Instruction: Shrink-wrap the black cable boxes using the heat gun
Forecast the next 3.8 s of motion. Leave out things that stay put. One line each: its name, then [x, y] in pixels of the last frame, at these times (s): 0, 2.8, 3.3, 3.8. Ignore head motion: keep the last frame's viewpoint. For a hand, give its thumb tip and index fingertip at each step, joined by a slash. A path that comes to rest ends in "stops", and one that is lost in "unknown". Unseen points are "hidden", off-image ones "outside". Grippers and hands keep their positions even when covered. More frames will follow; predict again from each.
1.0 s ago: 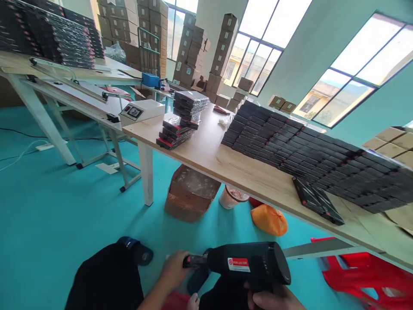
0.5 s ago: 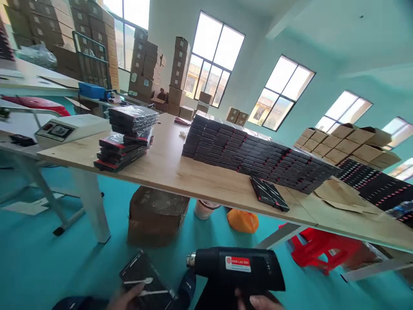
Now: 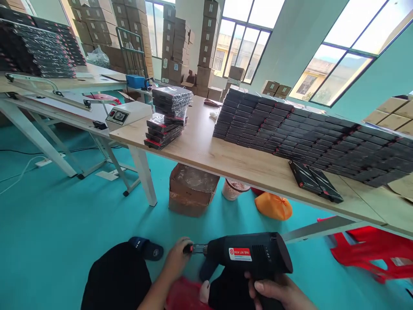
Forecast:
black heat gun: [252, 256] [217, 268] [240, 262] [235, 246]
black cable box: [196, 249] hidden [181, 250] [186, 264]
right hand: [250, 280]/[241, 277] [226, 294]/[226, 289] [240, 286]/[230, 283] [233, 269]/[225, 269]

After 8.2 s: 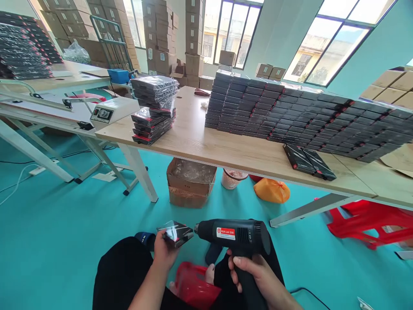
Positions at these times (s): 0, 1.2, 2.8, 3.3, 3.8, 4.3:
black heat gun: [236, 237] [244, 239] [218, 257] [250, 233] [243, 225] [228, 217]
black cable box: [176, 233] [176, 233] hidden [182, 244] [183, 245] [185, 247]
left hand: [168, 228]/[173, 220] [172, 234]/[170, 231] unknown
right hand: [233, 257]/[227, 256] [242, 258]/[234, 258] [231, 287]/[231, 284] [249, 246]/[239, 247] [241, 237]/[233, 238] [222, 245]/[221, 246]

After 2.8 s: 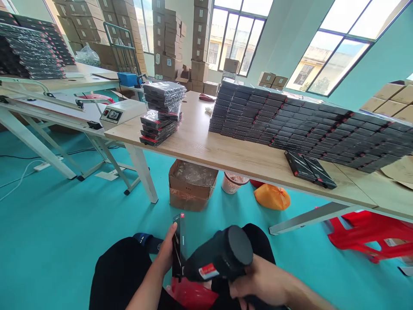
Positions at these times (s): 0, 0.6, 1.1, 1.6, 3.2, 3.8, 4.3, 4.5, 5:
black heat gun: [219, 258] [251, 236] [245, 229] [231, 219] [232, 246] [222, 244] [239, 235] [245, 234] [244, 249]
black cable box: hidden [183, 245] [184, 247] [186, 248] [177, 234] [171, 229] [172, 232] stops
right hand: [232, 289]/[233, 285] [250, 249]/[241, 250] [242, 240]/[235, 241] [224, 246]/[223, 247] [235, 276]/[231, 276] [223, 267]/[222, 276] [236, 253]/[229, 252] [243, 251]/[235, 250] [247, 276]/[238, 274]

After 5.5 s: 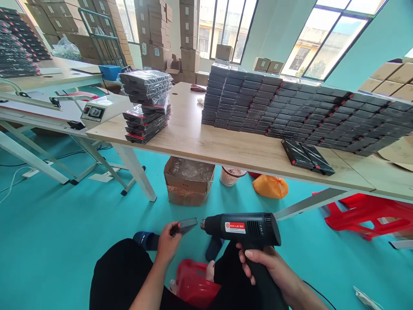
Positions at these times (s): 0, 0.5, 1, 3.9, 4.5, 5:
black heat gun: [245, 230] [225, 233] [241, 222] [215, 217] [208, 265] [219, 254]
black cable box: [184, 226] [180, 230] [185, 226] [179, 247] [180, 243] [178, 243]
left hand: [178, 234]/[180, 224] [179, 236]/[185, 226] [177, 233]/[181, 224] [176, 227]/[179, 226] [177, 230]/[176, 222] [174, 225]/[178, 219]
right hand: [244, 252]/[236, 249] [227, 259]/[224, 257] [239, 240]/[235, 240] [216, 237]/[212, 234] [220, 292]/[220, 286] [231, 279]/[229, 276]

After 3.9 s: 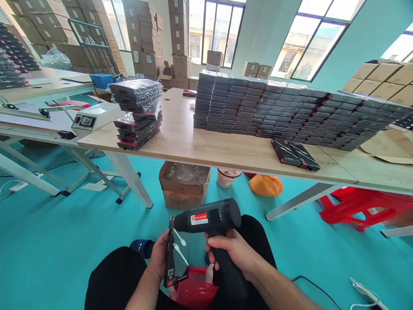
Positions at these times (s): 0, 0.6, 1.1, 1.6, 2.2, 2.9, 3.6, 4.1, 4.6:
black heat gun: [210, 220] [204, 267] [214, 255] [223, 236] [219, 239] [220, 223] [237, 252] [216, 221] [210, 250]
black cable box: [177, 253] [178, 249] [176, 249] [171, 241] [177, 245] [180, 248] [167, 250] [172, 251] [163, 245]
left hand: [174, 233]/[177, 231] [174, 235]/[174, 227] [172, 231]/[175, 225] [158, 233]/[163, 229] [178, 234]/[176, 227] [173, 241]/[174, 233] [159, 228]/[167, 231] [170, 231]/[177, 227] [157, 237]/[161, 234]
right hand: [211, 239]/[208, 237] [216, 292]/[215, 286] [227, 279]/[225, 276] [216, 268]/[214, 270] [218, 267]/[215, 271] [220, 244]/[219, 243] [240, 286]/[231, 283] [216, 246]/[214, 245] [213, 277]/[215, 287]

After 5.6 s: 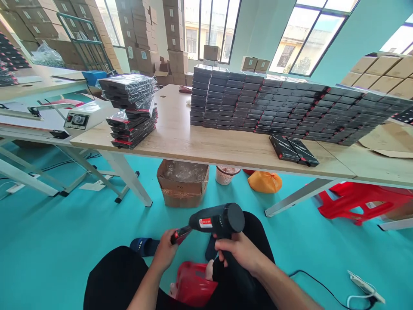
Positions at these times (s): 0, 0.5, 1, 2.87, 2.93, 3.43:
black heat gun: [218, 221] [219, 222] [217, 216] [207, 258] [212, 243] [211, 215]
black cable box: [181, 234] [179, 241] [176, 249] [169, 248] [170, 246] [176, 249]
right hand: [215, 246]/[215, 241] [221, 242]/[219, 240] [216, 236]/[215, 235] [217, 280]/[215, 278] [219, 269]/[218, 266] [208, 243]/[208, 241]

